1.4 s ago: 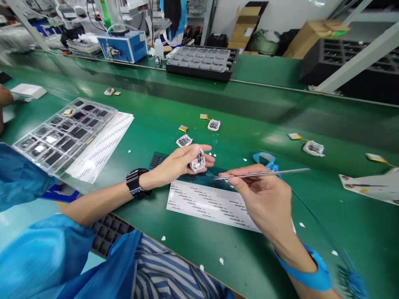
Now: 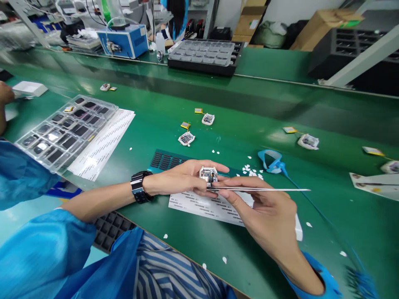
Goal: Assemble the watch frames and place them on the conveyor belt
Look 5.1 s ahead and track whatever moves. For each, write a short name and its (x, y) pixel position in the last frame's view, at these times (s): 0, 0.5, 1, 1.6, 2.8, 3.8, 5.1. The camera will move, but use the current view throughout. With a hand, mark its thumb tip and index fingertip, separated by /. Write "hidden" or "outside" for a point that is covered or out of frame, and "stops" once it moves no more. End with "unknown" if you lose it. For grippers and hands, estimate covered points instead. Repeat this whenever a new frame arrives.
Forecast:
metal tweezers: (259, 189) (265, 184) (269, 189) (283, 192) (292, 186) (287, 176) (292, 170)
white watch frame with battery: (208, 176) (208, 177) (207, 175) (207, 174) (210, 174) (199, 145) (149, 97)
white watch frame with battery: (208, 120) (208, 120) (208, 120) (208, 120) (208, 120) (208, 120) (202, 139)
left hand: (210, 193)/(232, 174) (210, 194)/(231, 175) (216, 192)/(231, 173) (213, 186)/(228, 168) (220, 190)/(229, 167) (208, 155)/(209, 132) (203, 137)/(205, 126)
right hand: (219, 186)/(219, 186) (233, 186)/(235, 185) (232, 187)/(235, 186) (241, 187)/(244, 186) (247, 180)/(251, 178) (254, 171)/(253, 173) (270, 164)/(257, 167)

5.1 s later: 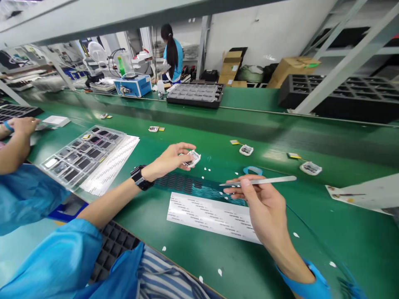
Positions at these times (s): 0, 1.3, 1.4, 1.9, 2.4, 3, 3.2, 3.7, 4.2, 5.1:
metal tweezers: (259, 181) (233, 187) (233, 188) (233, 188) (246, 185) (247, 189) (249, 191) (253, 201) (250, 203) (263, 196)
white watch frame with battery: (193, 159) (199, 191) (199, 191) (200, 191) (199, 189) (202, 192) (203, 193) (203, 191) (203, 188) (197, 190)
left hand: (194, 157)/(196, 148) (201, 200)/(204, 188) (201, 200)/(204, 188) (202, 200)/(203, 188) (211, 196)/(207, 185) (213, 191)/(211, 186) (211, 195)/(213, 188) (211, 195)/(209, 186) (213, 193)/(206, 183) (206, 193)/(200, 182)
right hand: (240, 176)/(237, 181) (220, 191)/(222, 196) (219, 191)/(222, 196) (222, 190)/(225, 195) (230, 181)/(235, 186) (225, 186)/(230, 189) (225, 186)/(232, 190) (225, 187)/(234, 196) (222, 188)/(232, 198) (239, 184)/(242, 188)

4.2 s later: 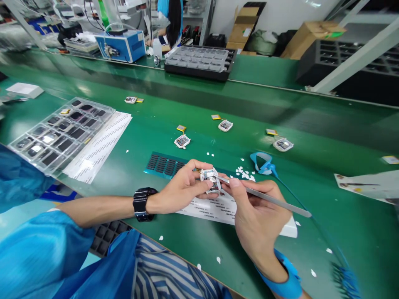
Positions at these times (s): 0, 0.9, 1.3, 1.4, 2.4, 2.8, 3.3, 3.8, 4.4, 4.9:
metal tweezers: (263, 196) (284, 191) (229, 184) (230, 185) (245, 176) (237, 190) (237, 187) (241, 191) (260, 177) (231, 203)
white watch frame with battery: (210, 180) (202, 181) (202, 195) (201, 193) (205, 181) (208, 189) (206, 186) (208, 191) (206, 183) (210, 187)
left hand: (219, 184)/(210, 171) (209, 182)/(203, 169) (213, 205)/(217, 185) (211, 204)/(211, 186) (212, 190)/(221, 177) (211, 197)/(218, 186) (209, 193)/(216, 181) (209, 198)/(215, 186) (206, 194)/(211, 180) (212, 190)/(214, 179)
right hand: (230, 178)/(240, 188) (255, 175)/(255, 178) (215, 188)/(208, 194) (212, 192)/(206, 192) (222, 180)/(223, 179) (222, 182)/(216, 177) (215, 187)/(211, 185) (221, 186)/(215, 191) (243, 174)/(239, 178) (235, 190)/(218, 186)

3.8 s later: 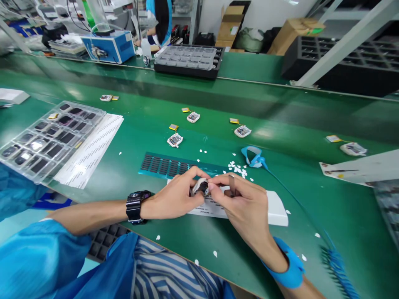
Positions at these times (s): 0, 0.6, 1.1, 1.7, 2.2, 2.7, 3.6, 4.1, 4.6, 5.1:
metal tweezers: (232, 185) (251, 170) (224, 197) (221, 201) (227, 199) (240, 184) (229, 207) (250, 181) (239, 178) (229, 169)
white watch frame with battery: (201, 188) (199, 180) (203, 184) (200, 184) (199, 183) (200, 187) (200, 185) (184, 154) (193, 178) (181, 156)
left hand: (203, 195)/(208, 182) (200, 191)/(204, 176) (205, 186)/(207, 175) (207, 184)/(212, 178) (204, 183)/(211, 180) (208, 184)/(209, 184) (209, 190)/(211, 180) (191, 153)/(191, 148) (201, 171)/(201, 172) (186, 155)/(185, 149)
right hand: (213, 182)/(208, 187) (235, 169)/(231, 173) (227, 184)/(211, 181) (214, 183)/(203, 183) (213, 183)/(206, 186) (208, 184)/(209, 185) (214, 184)/(206, 185) (226, 182)/(222, 192) (216, 187)/(218, 186) (203, 174)/(207, 174)

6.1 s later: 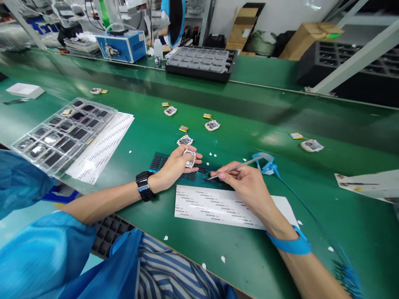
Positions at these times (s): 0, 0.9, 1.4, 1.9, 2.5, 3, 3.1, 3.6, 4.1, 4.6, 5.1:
metal tweezers: (237, 167) (248, 187) (259, 183) (256, 185) (274, 172) (270, 170) (273, 171) (270, 171) (277, 170) (252, 189) (242, 194)
white watch frame with battery: (190, 159) (209, 175) (207, 173) (207, 173) (192, 118) (155, 106) (157, 107) (162, 108) (169, 108) stops
white watch frame with battery: (170, 110) (170, 110) (170, 110) (170, 110) (170, 110) (170, 110) (170, 110) (172, 137) stops
white watch frame with battery: (212, 125) (212, 125) (212, 125) (212, 125) (212, 125) (212, 125) (212, 125) (212, 125) (203, 118) (215, 174) (215, 179)
left hand: (195, 157)/(196, 152) (206, 180)/(215, 168) (210, 184)/(213, 166) (212, 182)/(214, 166) (195, 127)/(198, 113) (156, 110)/(153, 101) (157, 112)/(152, 101) (191, 122)/(187, 114) (195, 116)/(192, 102) (219, 174)/(213, 168) (219, 180)/(215, 174)
right hand: (214, 171)/(217, 173) (215, 182)/(210, 185) (220, 180)/(219, 180) (221, 182)/(221, 182) (239, 169)/(239, 169) (239, 169)/(235, 170) (239, 168)/(236, 170) (238, 170)/(235, 171) (245, 168)/(242, 169) (233, 176)/(226, 175) (230, 182)/(216, 180)

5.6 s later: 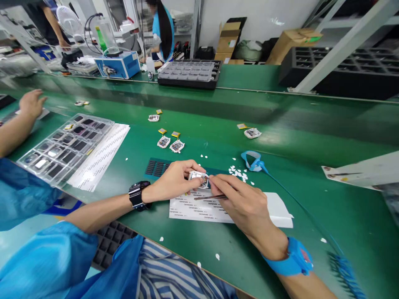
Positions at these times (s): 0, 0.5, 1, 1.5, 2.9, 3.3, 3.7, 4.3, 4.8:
metal tweezers: (211, 197) (224, 190) (218, 187) (229, 187) (227, 192) (221, 188) (227, 182) (226, 195) (235, 178)
right hand: (225, 184)/(207, 182) (218, 179)/(213, 184) (214, 181)/(206, 180) (216, 177)/(211, 180) (215, 179)/(207, 182) (212, 178)/(206, 180) (209, 176)/(210, 178) (211, 181)/(207, 183) (208, 181)/(208, 181)

